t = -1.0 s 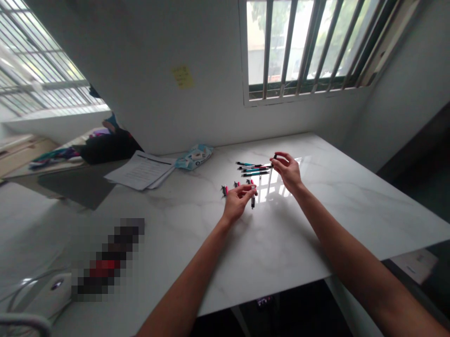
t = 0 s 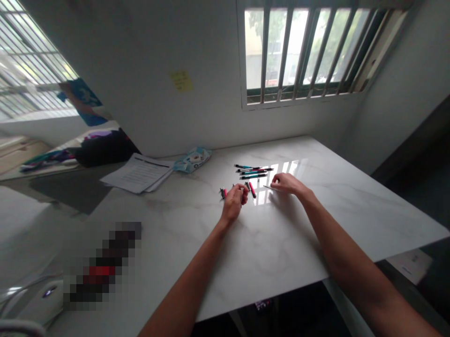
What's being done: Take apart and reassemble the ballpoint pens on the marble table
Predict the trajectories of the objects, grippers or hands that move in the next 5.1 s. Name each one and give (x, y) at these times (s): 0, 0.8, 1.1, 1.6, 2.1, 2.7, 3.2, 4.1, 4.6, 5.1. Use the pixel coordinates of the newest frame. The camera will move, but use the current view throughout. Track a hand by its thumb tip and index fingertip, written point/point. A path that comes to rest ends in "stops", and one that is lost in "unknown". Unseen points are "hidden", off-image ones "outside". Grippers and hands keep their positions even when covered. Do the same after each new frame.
gray and black pen barrel: (243, 195) (235, 191) (233, 191) (233, 193) (225, 192) (222, 192) (220, 192) (223, 191) (231, 187) hidden
thin ink refill: hidden (248, 187) (241, 187) (243, 189) (235, 185) (230, 183) (229, 184) (239, 190) (265, 186) (266, 188)
left hand: (245, 191)/(247, 192) (249, 186)/(247, 184) (246, 185)/(246, 187) (247, 186)/(247, 188) (239, 183)/(239, 186) (235, 183)/(236, 188) (233, 182)/(234, 186) (238, 183)/(236, 180) (244, 182)/(242, 180) (256, 179)/(256, 179)
right hand: (274, 183)/(273, 185) (250, 187)/(251, 189) (251, 187)/(250, 183) (267, 182)/(266, 175) (259, 191)/(258, 176) (263, 185)/(260, 173) (262, 188)/(258, 173) (240, 196)/(244, 199) (267, 187)/(266, 186) (269, 186)/(267, 186)

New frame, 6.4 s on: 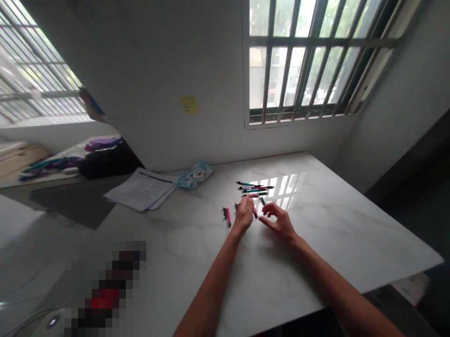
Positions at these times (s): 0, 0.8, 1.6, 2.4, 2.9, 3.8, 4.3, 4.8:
gray and black pen barrel: hidden (269, 204) (280, 203) (270, 204) (269, 205) (266, 207) stops
teal pen barrel: (255, 194) (255, 194) (255, 194) (255, 194) (255, 194) (255, 194) (250, 188) (246, 215)
right hand: (260, 216)/(263, 211) (277, 202)/(279, 196) (280, 203)/(281, 202) (274, 205)/(270, 204) (271, 206)/(268, 204) (268, 196)/(266, 195) (261, 188)/(259, 187) (252, 211)/(253, 208)

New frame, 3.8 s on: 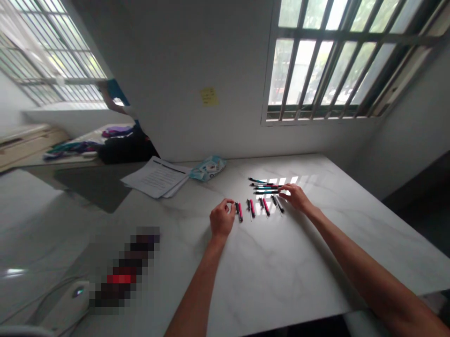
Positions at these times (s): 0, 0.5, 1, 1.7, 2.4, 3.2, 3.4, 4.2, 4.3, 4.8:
teal pen barrel: (266, 192) (262, 184) (260, 210) (265, 214) (259, 215) (260, 217) (263, 221) (263, 217) stops
small pen tip cone: hidden hidden hidden (272, 204) (286, 189) hidden hidden hidden hidden (289, 194)
left hand: (233, 204)/(234, 203) (235, 205)/(236, 205) (258, 213)/(258, 204) (265, 211)/(268, 219) (265, 213)/(261, 210) (264, 212)/(263, 211) (267, 217)/(266, 214) stops
right hand: (281, 193)/(278, 192) (273, 185)/(271, 184) (267, 206)/(267, 203) (271, 205)/(270, 207) (289, 192)/(286, 189) (262, 204)/(260, 202) (265, 208)/(261, 200) (265, 213)/(263, 202) stops

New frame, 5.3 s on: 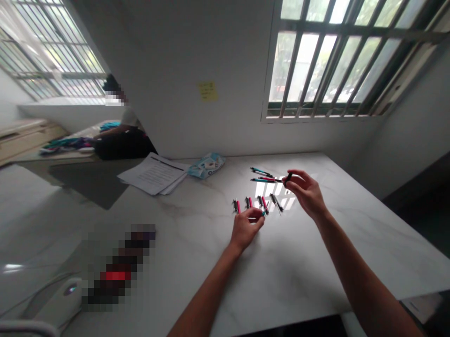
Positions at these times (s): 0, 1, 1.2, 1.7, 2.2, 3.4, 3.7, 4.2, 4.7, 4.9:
teal pen barrel: (263, 216) (262, 217) (261, 217) (259, 219) (243, 209) (239, 210) (239, 210) (242, 209) (245, 210) (248, 213)
black pen grip section: (288, 178) (286, 192) stops
thin ink refill: hidden hidden hidden (262, 208) (266, 208) (293, 203) stops
left hand: (265, 218)/(265, 215) (265, 216)/(264, 214) (264, 215)/(263, 213) (264, 214)/(263, 212) (252, 204)/(253, 207) (251, 203)/(248, 204) (252, 204)/(249, 205) (256, 207)/(252, 205) (261, 210)/(256, 205) (265, 214)/(260, 205)
right hand: (287, 184)/(287, 173) (287, 195)/(285, 190) (285, 194)/(283, 190) (261, 209)/(259, 209) (264, 205)/(263, 199) (293, 203)/(294, 203) (291, 205)/(292, 203) (292, 205)/(291, 203) (286, 204)/(283, 196) (268, 221)/(263, 207)

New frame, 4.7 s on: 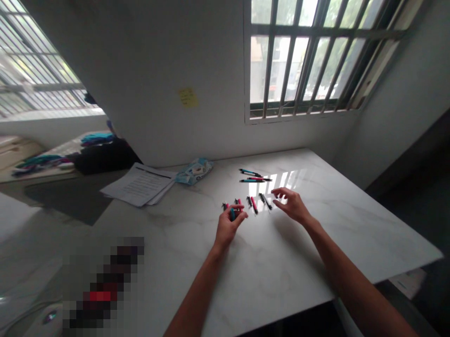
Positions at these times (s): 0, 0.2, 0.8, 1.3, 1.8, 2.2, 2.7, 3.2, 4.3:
teal pen barrel: (233, 214) (236, 217) (235, 219) (235, 213) (241, 215) (253, 214) (266, 204) (298, 195) (285, 198)
left hand: (248, 213)/(244, 208) (252, 216)/(248, 208) (239, 209)/(244, 205) (239, 210)/(244, 204) (244, 209)/(241, 206) (249, 212)/(246, 209) (254, 222)/(250, 216) (251, 220)/(247, 216) (249, 218)/(246, 214)
right hand: (273, 203)/(270, 196) (255, 223)/(250, 209) (271, 199)/(265, 197) (278, 199)/(272, 197) (245, 227)/(249, 221) (259, 213)/(262, 210) (272, 200)/(272, 195) (302, 197)/(299, 193) (288, 201)/(284, 198)

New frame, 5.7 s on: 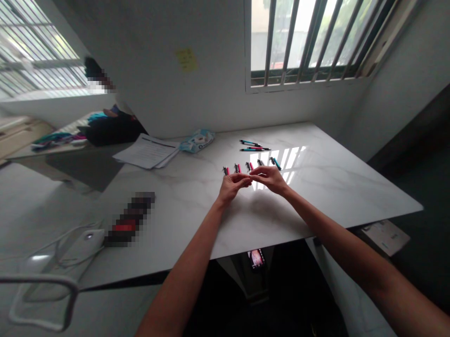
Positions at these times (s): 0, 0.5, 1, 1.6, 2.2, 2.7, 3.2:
teal ballpoint pen with black grip: (251, 150) (251, 150) (251, 150) (251, 150) (252, 150) (248, 142) (248, 172)
left hand: (252, 179)/(250, 178) (244, 172)/(241, 173) (241, 172)/(240, 173) (238, 171)/(238, 172) (239, 172)/(238, 173) (239, 173)/(238, 169) (248, 177)/(250, 171)
right hand: (251, 177)/(250, 176) (265, 161)/(265, 161) (274, 165)/(273, 165) unknown

